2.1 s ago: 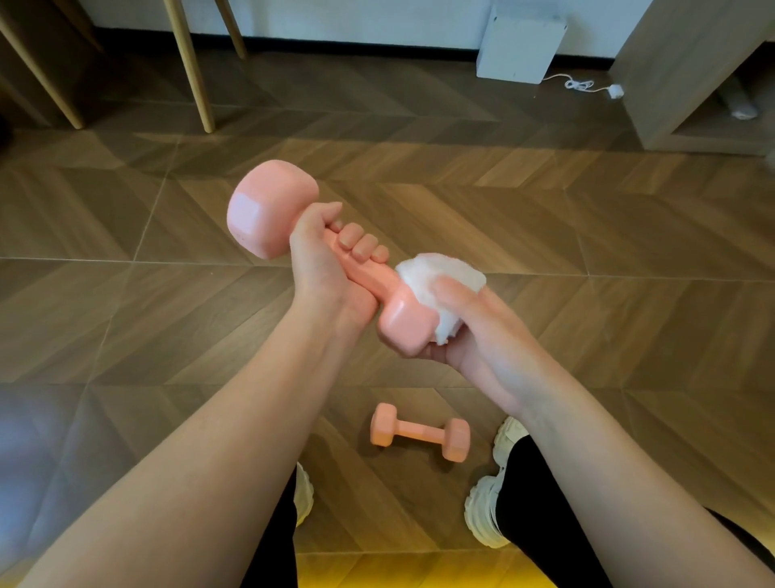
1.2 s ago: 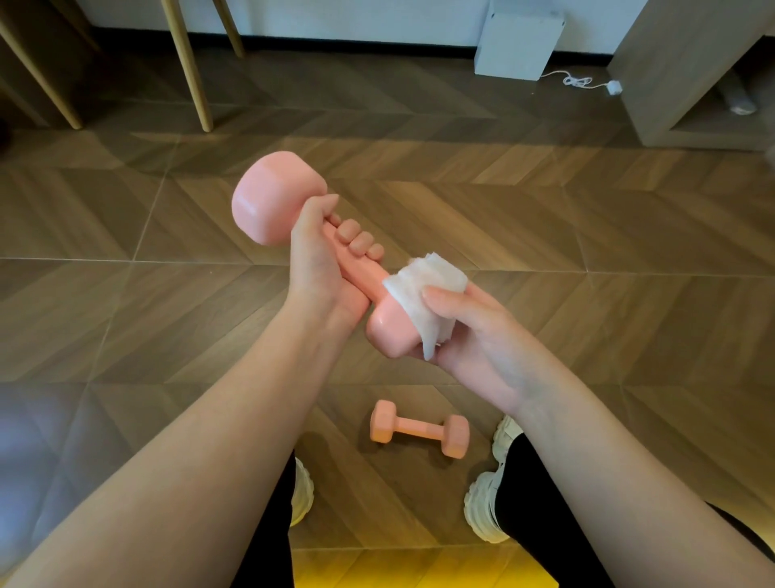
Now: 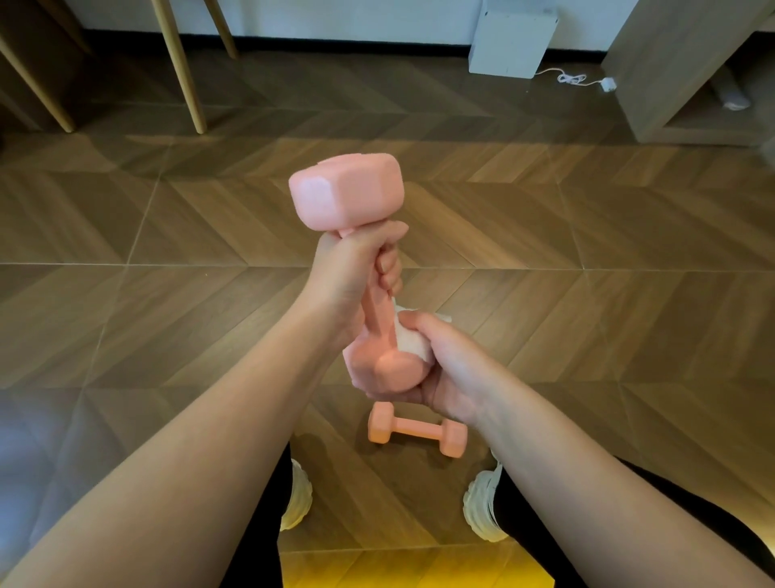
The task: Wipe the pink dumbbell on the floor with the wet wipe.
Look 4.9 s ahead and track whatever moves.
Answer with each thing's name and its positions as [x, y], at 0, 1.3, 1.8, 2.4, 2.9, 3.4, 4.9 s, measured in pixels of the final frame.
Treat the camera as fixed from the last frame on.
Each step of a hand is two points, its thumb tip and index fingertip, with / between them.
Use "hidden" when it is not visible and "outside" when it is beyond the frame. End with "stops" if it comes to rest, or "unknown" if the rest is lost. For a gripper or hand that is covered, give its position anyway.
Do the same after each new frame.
pink 1 kg dumbbell: [369, 281] [362, 266] [380, 277] [374, 272] [386, 280] [382, 273] [378, 280]
left hand: [404, 233]/[379, 250] [314, 174]/[397, 222] [358, 178]/[415, 228] [328, 179]/[405, 213] [345, 178]/[424, 206] [326, 169]/[417, 217] [342, 173]/[419, 247]
right hand: [390, 323]/[374, 331] [384, 326]/[377, 320] [391, 330]/[390, 333] [399, 314]/[384, 320] [396, 329]/[376, 328] [380, 323]/[364, 327] [382, 327]/[365, 337]

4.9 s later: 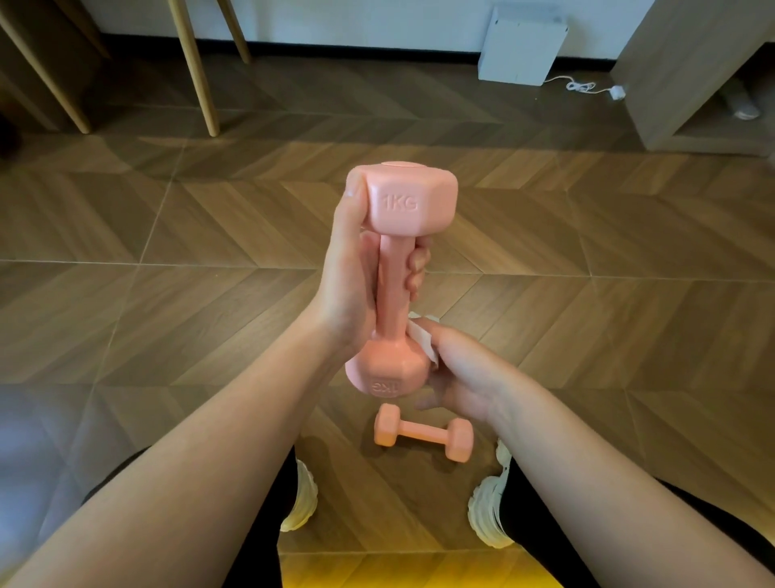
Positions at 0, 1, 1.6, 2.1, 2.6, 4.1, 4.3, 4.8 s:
pink 1 kg dumbbell: [394, 282] [384, 277] [382, 281] [390, 286] [381, 287] [390, 278] [382, 279] [404, 303]
left hand: [363, 178]/[436, 251] [345, 176]/[417, 250] [335, 174]/[416, 256] [359, 178]/[432, 239] [332, 179]/[416, 250] [340, 168]/[426, 233] [318, 172]/[420, 236] [365, 186]/[454, 264]
right hand: [394, 329]/[377, 339] [390, 323]/[380, 339] [398, 335]/[376, 341] [391, 323]/[383, 339] [392, 334]/[375, 337] [401, 315]/[395, 316] [395, 313]/[390, 315] [408, 326]/[409, 328]

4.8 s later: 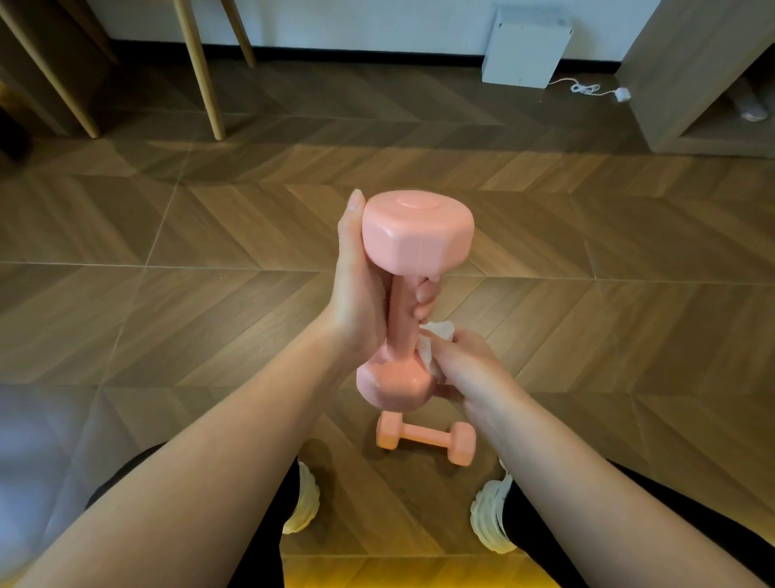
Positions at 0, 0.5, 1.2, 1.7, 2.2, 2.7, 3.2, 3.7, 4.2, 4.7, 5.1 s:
pink 1 kg dumbbell: [404, 306] [381, 357] [390, 366] [394, 364] [404, 363] [389, 343] [403, 359] [391, 352] [404, 355] [399, 345] [373, 328]
white wet wipe: [432, 343] [466, 268] [451, 278] [467, 303] [462, 288] [481, 296] [472, 275] [464, 290] [473, 278] [481, 276] [463, 299]
left hand: [365, 190]/[454, 267] [410, 263]/[436, 328] [416, 273]/[407, 362] [421, 271]/[419, 356] [432, 269]/[427, 352] [394, 242]/[429, 318] [432, 257]/[444, 346] [399, 249]/[440, 330] [435, 258]/[429, 349] [417, 243]/[426, 335] [442, 267]/[417, 335]
right hand: [409, 328]/[410, 331] [462, 278]/[455, 290] [465, 296]/[434, 282] [476, 314]/[445, 296] [474, 306]/[446, 283] [488, 312]/[461, 284] [480, 292]/[456, 271] [475, 303]/[449, 276] [481, 294]/[458, 271] [484, 295]/[457, 276] [427, 335]/[431, 294]

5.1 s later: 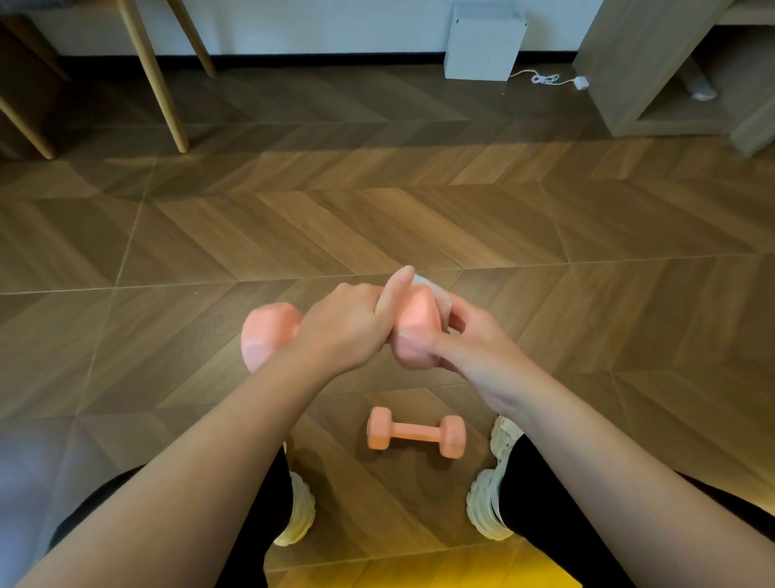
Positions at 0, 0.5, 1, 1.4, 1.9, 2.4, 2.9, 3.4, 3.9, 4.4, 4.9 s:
pink 1 kg dumbbell: [345, 332] [360, 252] [311, 274] [316, 266] [307, 266] [303, 261] [301, 262] [304, 268] [305, 273] stops
white wet wipe: [432, 295] [403, 300] [368, 306] [388, 309] [383, 295] [375, 298] [379, 289] [382, 291] [374, 303] [384, 296] [392, 298]
left hand: [409, 265]/[391, 334] [387, 235]/[399, 272] [322, 226]/[320, 257] [327, 214]/[318, 250] [316, 223]/[301, 251] [308, 221]/[294, 247] [311, 221]/[297, 247] [311, 225]/[297, 250] [308, 226]/[295, 252] [308, 235]/[294, 257] [313, 237]/[297, 258]
right hand: [398, 334]/[402, 292] [429, 264]/[425, 255] [385, 308]/[358, 298] [369, 296]/[373, 288] [369, 278]/[370, 282] [359, 302]/[366, 273] [378, 272]/[362, 278] [380, 269]/[360, 283] [359, 290]/[367, 278] [378, 273]/[369, 276] [378, 279]/[358, 291]

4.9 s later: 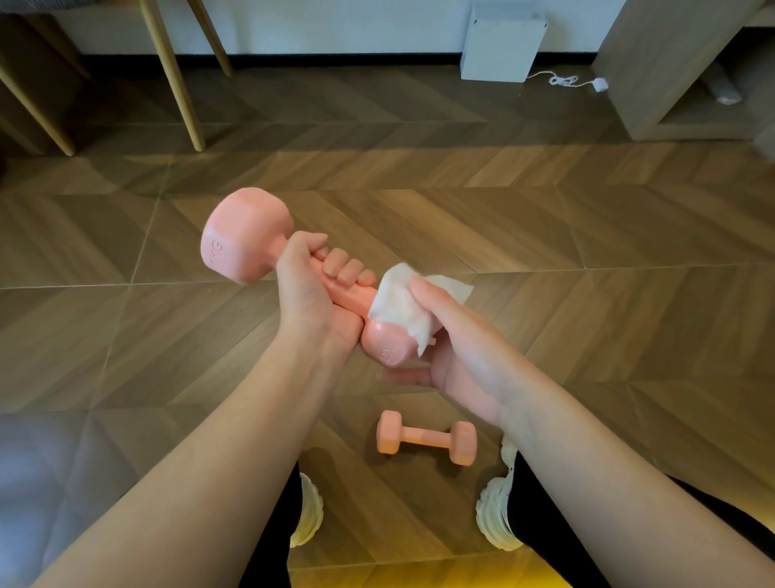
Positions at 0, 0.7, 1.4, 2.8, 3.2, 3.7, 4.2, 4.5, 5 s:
white wet wipe: [412, 304] [408, 313] [418, 308] [409, 308] [407, 309] [412, 302] [405, 317] [409, 314] [404, 321]
left hand: [333, 241]/[317, 261] [320, 220]/[319, 255] [333, 224]/[325, 257] [332, 230]/[321, 256] [331, 230]/[320, 256] [335, 232]/[324, 257] [340, 223]/[331, 252] [328, 224]/[318, 252] [334, 231]/[322, 259]
right hand: [399, 285]/[377, 296] [391, 306]/[381, 287] [401, 288]/[388, 288] [391, 283]/[390, 281] [387, 290]/[389, 277] [406, 276]/[392, 279] [382, 301]/[387, 289] [396, 308]/[381, 289] [373, 319]/[388, 289]

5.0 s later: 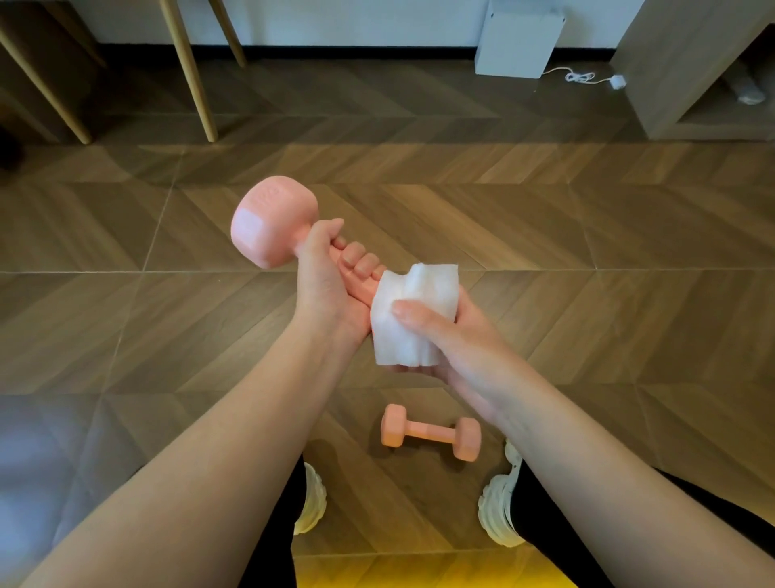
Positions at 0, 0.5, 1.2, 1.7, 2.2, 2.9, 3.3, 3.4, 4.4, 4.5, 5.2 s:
pink 1 kg dumbbell: [345, 270] [340, 269] [337, 271] [346, 275] [344, 273] [345, 272] [352, 275] [352, 274] [342, 261] [341, 262] [373, 289]
white wet wipe: [414, 314] [424, 299] [406, 313] [418, 301] [428, 299] [430, 298] [436, 300] [433, 308] [439, 306] [441, 302] [423, 348]
left hand: [347, 223]/[335, 250] [341, 219]/[332, 245] [339, 226]/[329, 250] [351, 229]/[337, 252] [348, 226]/[335, 249] [350, 222]/[336, 247] [359, 227]/[343, 250] [359, 227]/[343, 250] [350, 208]/[335, 236] [347, 208]/[331, 237] [397, 229]/[384, 259]
right hand: [384, 311]/[400, 281] [410, 283]/[380, 292] [386, 301]/[397, 270] [412, 278]/[407, 270] [424, 277]/[403, 273] [415, 279]/[398, 278] [422, 277]/[401, 288] [414, 289]/[397, 289] [438, 286]/[389, 300] [432, 281]/[390, 299] [405, 337]/[373, 353]

